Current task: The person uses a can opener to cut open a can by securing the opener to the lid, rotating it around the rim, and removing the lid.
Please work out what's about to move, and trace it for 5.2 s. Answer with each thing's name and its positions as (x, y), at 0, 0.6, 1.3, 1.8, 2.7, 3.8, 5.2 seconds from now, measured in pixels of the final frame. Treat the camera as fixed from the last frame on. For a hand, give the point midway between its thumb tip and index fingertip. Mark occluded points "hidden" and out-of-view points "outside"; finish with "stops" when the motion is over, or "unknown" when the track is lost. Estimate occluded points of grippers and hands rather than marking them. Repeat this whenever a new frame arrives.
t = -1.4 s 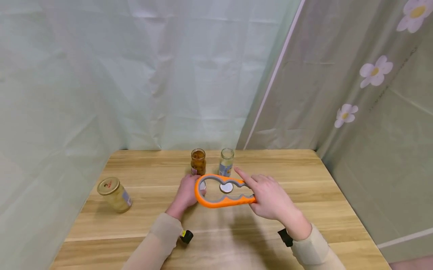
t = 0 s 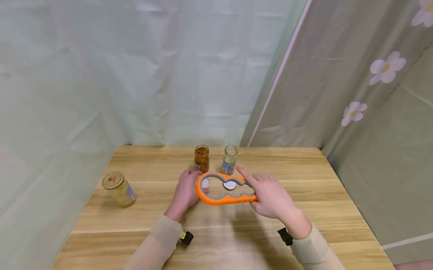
orange and grey jar opener: (227, 189) (230, 189) (237, 186) (237, 187) (237, 189) (235, 190) (230, 183)
glass jar with pale yellow contents: (120, 191) (120, 191) (120, 191) (120, 191) (120, 191) (120, 188) (155, 187)
gold jar lid with white underside: (113, 180) (113, 180) (113, 180) (113, 180) (113, 180) (114, 179) (151, 179)
left hand: (198, 182) (188, 180) (103, 192) (54, 206) (109, 194) (121, 185) (155, 185)
right hand: (239, 184) (243, 184) (249, 183) (249, 184) (249, 186) (247, 186) (243, 181)

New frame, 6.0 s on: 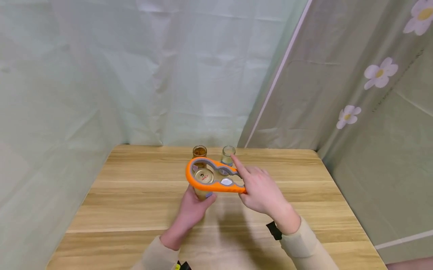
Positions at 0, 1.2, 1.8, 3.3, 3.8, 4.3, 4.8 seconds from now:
orange and grey jar opener: (216, 176) (207, 182) (206, 182) (208, 188) (209, 193) (210, 193) (213, 184)
glass jar with pale yellow contents: (204, 185) (210, 191) (209, 191) (213, 196) (213, 199) (214, 200) (205, 193)
gold jar lid with white underside: (204, 176) (212, 183) (211, 184) (214, 189) (216, 192) (217, 192) (220, 185)
left hand: (205, 187) (210, 193) (209, 193) (212, 195) (213, 199) (214, 201) (206, 198)
right hand: (231, 173) (221, 179) (217, 184) (221, 186) (223, 189) (224, 188) (223, 183)

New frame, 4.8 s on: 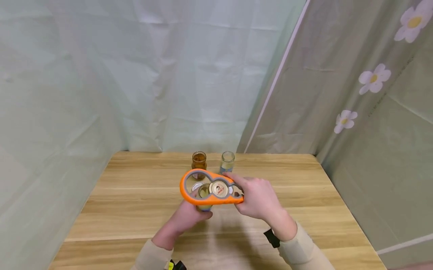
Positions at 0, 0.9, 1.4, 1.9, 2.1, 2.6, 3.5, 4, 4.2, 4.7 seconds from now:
orange and grey jar opener: (212, 188) (215, 182) (217, 182) (217, 181) (217, 180) (218, 182) stops
glass jar with pale yellow contents: (205, 198) (188, 185) (176, 176) (172, 168) (173, 165) (175, 161) stops
left hand: (206, 203) (190, 186) (175, 177) (169, 170) (170, 168) (172, 163) (170, 162) (169, 161) (168, 161) (161, 164)

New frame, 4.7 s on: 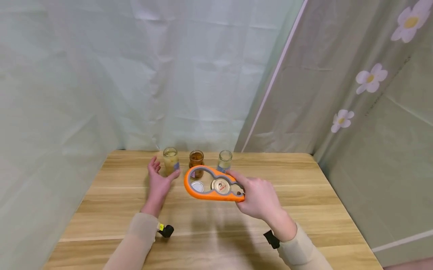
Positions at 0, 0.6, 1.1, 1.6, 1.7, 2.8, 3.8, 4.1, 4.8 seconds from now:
orange and grey jar opener: (215, 184) (213, 185) (212, 186) (208, 189) (207, 190) (206, 195) (213, 188) (217, 189) (227, 195)
gold jar lid with white underside: (221, 186) (219, 186) (218, 188) (214, 190) (214, 191) (213, 195) (209, 187) (198, 188) (168, 186)
left hand: (158, 163) (168, 167) (198, 183) (202, 184) (202, 184) (204, 188) (199, 184) (190, 185) (164, 186)
right hand: (227, 186) (224, 186) (223, 187) (219, 188) (218, 188) (217, 191) (223, 187) (227, 188) (237, 196)

